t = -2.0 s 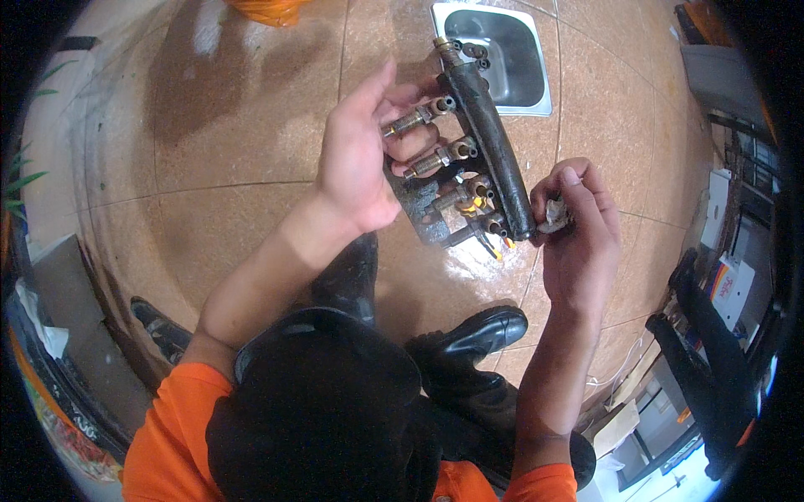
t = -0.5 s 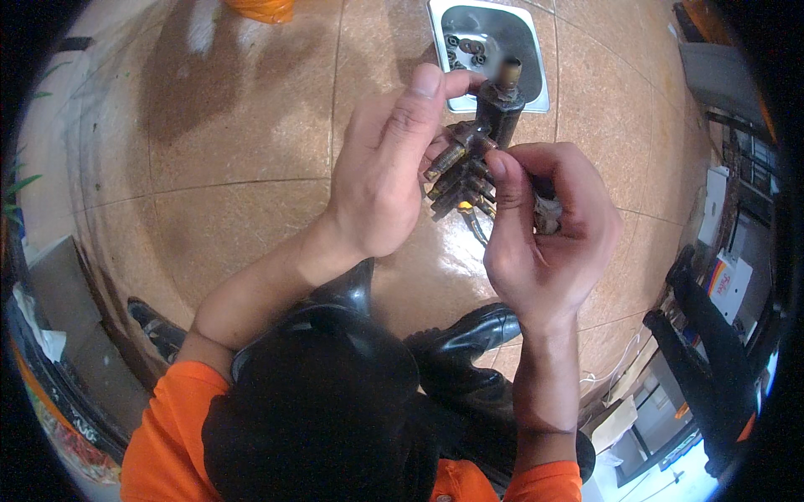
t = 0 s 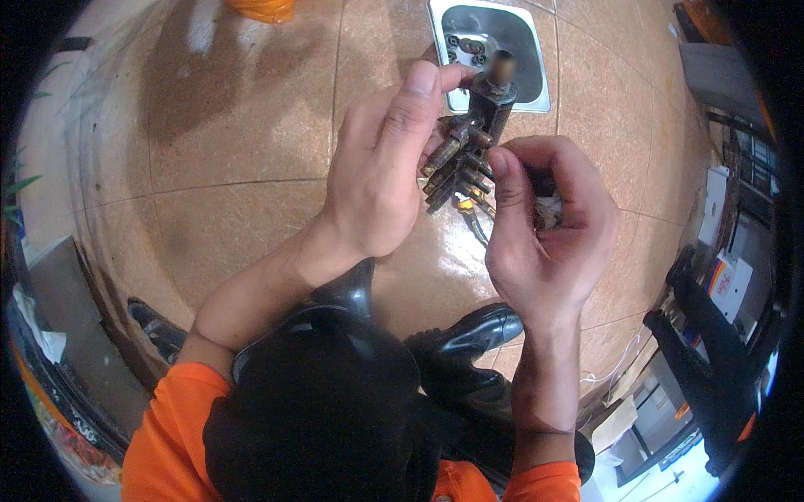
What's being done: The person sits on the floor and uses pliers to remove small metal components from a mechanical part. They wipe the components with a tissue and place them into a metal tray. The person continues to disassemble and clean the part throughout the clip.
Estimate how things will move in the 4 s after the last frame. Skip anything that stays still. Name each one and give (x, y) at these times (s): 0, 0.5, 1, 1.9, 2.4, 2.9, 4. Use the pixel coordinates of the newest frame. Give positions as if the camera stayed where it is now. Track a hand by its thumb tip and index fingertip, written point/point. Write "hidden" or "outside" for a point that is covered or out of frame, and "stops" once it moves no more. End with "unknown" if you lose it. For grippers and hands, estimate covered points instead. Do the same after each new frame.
dark metal gas manifold with brass valves: (475, 132) (474, 129) (471, 123) (472, 123) (460, 116) (445, 115) (445, 117)
crumpled stained tissue: (546, 211) (543, 211) (543, 213) (552, 208) (556, 218) (588, 202) hidden
small metal valve stem: (492, 148) (494, 149) (496, 148) (489, 146) (492, 139) (530, 130) hidden
small metal valve stem: hidden hidden hidden (479, 167) (468, 168) (462, 161) (467, 177)
left hand: (422, 66)/(468, 74) (425, 68)/(465, 76) (416, 62)/(470, 81) (419, 64)/(470, 77) (392, 47)/(452, 62) (356, 38)/(428, 54) (317, 38)/(401, 49)
right hand: (501, 152)/(511, 152) (502, 147)/(509, 147) (495, 160)/(508, 149) (496, 154)/(506, 158) (509, 160)/(524, 150) (536, 148)/(543, 148) (458, 196)/(464, 181)

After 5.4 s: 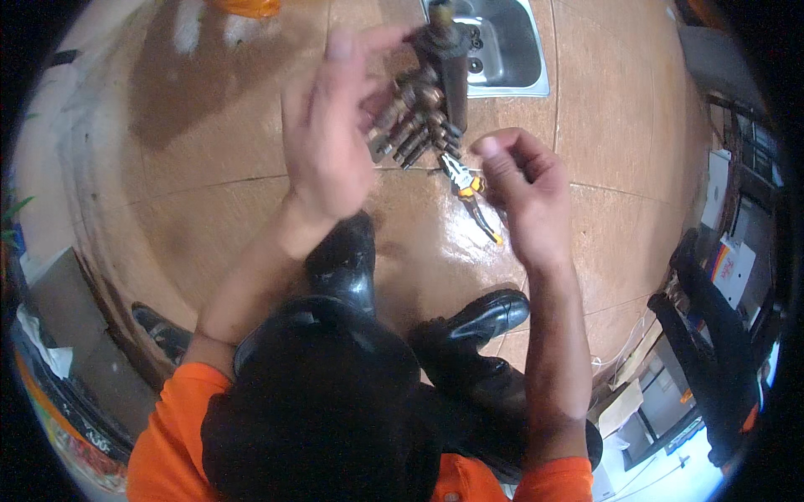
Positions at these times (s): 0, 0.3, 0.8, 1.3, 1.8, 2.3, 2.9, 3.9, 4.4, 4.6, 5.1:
dark metal gas manifold with brass valves: (430, 98) (411, 87) (410, 89) (427, 100) (429, 105) (450, 106) (462, 111) (434, 98) (483, 125) (506, 103) (409, 80)
orange and black pliers: (470, 191) (471, 190) (512, 244) (489, 274) (487, 271) (498, 264) (514, 244) (507, 279) (513, 268) (531, 240) (486, 221)
crumpled stained tissue: hidden hidden (517, 294) (502, 339) (502, 340) (505, 332) hidden (515, 357) (494, 301) (488, 284) (478, 262)
left hand: (331, 35)/(400, 35) (307, 23)/(369, 27) (263, 26)/(334, 15) (195, 77)/(341, 29) (207, 78)/(390, 33) (246, 62)/(378, 46) (337, 29)/(452, 35) (212, 79)/(378, 33) (353, 80)/(478, 75) (465, 23)/(481, 64) (276, 15)/(355, 16)
right hand: (475, 155)/(484, 160) (472, 226)/(490, 196) (518, 305)/(501, 272) (512, 364)/(484, 335) (509, 365)/(489, 331) (510, 355)/(500, 306) (538, 312)/(528, 260) (520, 386)/(490, 316) (522, 341)/(505, 286) (552, 288)/(549, 258) (503, 271)/(481, 241)

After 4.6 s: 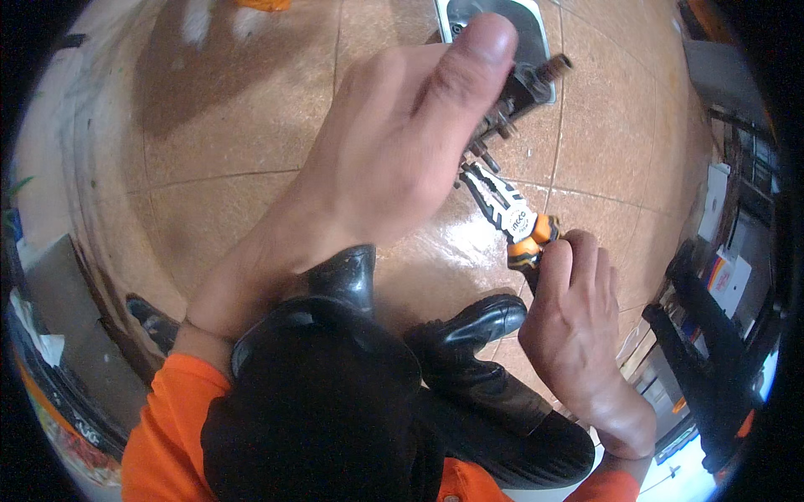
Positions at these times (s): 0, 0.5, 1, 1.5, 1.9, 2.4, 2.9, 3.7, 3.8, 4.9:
dark metal gas manifold with brass valves: (513, 103) (415, 78) (426, 104) (444, 102) (443, 100) (453, 100) (459, 107) (457, 104) (456, 103) (452, 97)
orange and black pliers: (530, 241) (484, 222) (478, 204) (488, 199) (511, 185) stops
crumpled stained tissue: (486, 285) (476, 264) (495, 247) (531, 211) (517, 202) (523, 208) (527, 206) (522, 203) (524, 199) (549, 217)
small metal valve stem: hidden (434, 105) (445, 127) (464, 151) (477, 159) (478, 158) (488, 167) (484, 159) (483, 159) (500, 166)
left hand: (481, 22)/(488, 65) (287, 8)/(364, 14) (318, 25)/(394, 42) (326, 20)/(407, 42) (326, 23)/(410, 45) (331, 21)/(424, 41) (341, 23)/(434, 47) (348, 29)/(438, 44) (348, 28)/(437, 44) (352, 22)/(434, 36)
right hand: (551, 289)/(548, 259) (501, 273)/(479, 242) (487, 214)/(501, 213) (490, 160)/(501, 166) (483, 168)/(493, 165) (492, 163)/(502, 170) (505, 178)/(511, 156) (482, 164)/(495, 161) (484, 164)/(495, 162) (509, 185)/(517, 173)

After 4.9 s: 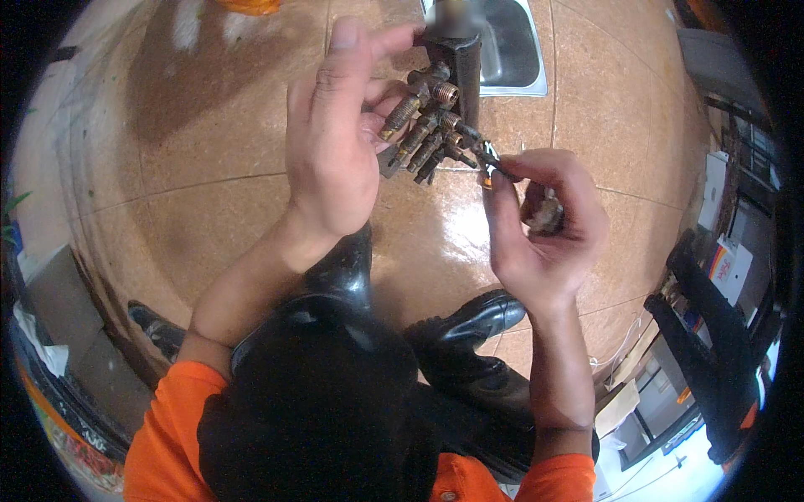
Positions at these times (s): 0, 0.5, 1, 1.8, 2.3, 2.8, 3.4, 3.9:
dark metal gas manifold with brass valves: (443, 98) (467, 106) (476, 109) (481, 106) (477, 106) (485, 107) (465, 102) (488, 103)
crumpled stained tissue: (545, 215) (583, 230) (573, 224) (547, 214) (554, 210) (555, 207) (547, 188) hidden
small metal valve stem: (495, 164) (520, 158) (511, 154) (499, 141) (496, 136) (508, 146) (498, 125) (494, 144)
left hand: (340, 27)/(425, 36) (368, 33)/(459, 43) (384, 41)/(464, 57) (407, 47)/(464, 60) (399, 45)/(465, 63) (418, 50)/(476, 65) (396, 45)/(460, 65) (445, 68)/(474, 87)
right hand: (505, 183)/(513, 171) (531, 184)/(549, 173) (520, 174)/(534, 161) (497, 155)/(512, 152) (503, 150)/(517, 144) (503, 155)/(517, 153) (508, 128)/(519, 131) (498, 130)/(500, 171)

